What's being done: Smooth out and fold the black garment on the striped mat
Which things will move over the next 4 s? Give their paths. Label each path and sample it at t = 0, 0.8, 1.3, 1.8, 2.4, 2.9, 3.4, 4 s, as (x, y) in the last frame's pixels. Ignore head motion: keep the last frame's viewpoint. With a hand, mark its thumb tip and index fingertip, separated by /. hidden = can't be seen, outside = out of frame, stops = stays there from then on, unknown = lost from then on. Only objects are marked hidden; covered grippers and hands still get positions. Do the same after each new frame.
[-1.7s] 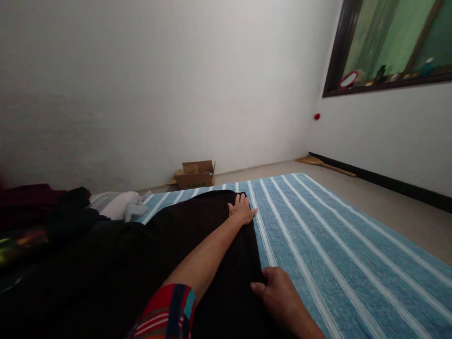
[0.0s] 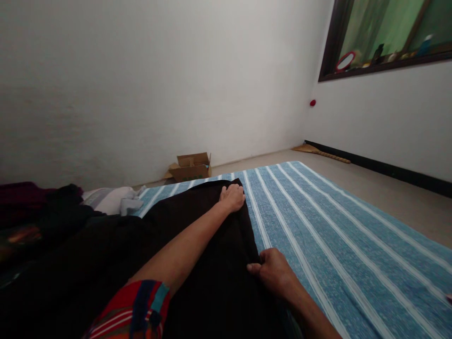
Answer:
black garment: (194, 252) (176, 296) (172, 307) (169, 294) (160, 277) (165, 269) (170, 264) (162, 265)
left hand: (244, 195)/(242, 192) (260, 247)/(254, 230) (268, 263)/(256, 240) (208, 238)/(204, 228) (200, 250)/(200, 247) (198, 257)/(185, 265) (198, 262)/(184, 270) (200, 250)/(199, 246)
right hand: (251, 266)/(258, 272) outside unknown

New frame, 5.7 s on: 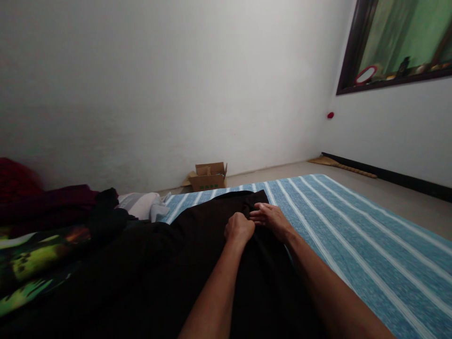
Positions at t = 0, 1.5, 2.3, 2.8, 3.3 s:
black garment: (208, 264) (210, 264) (208, 269) (207, 271) (206, 274)
right hand: (258, 205)/(254, 207) (250, 219)/(245, 212) (250, 217)/(245, 216) (252, 212)/(249, 212) (241, 209)/(247, 212)

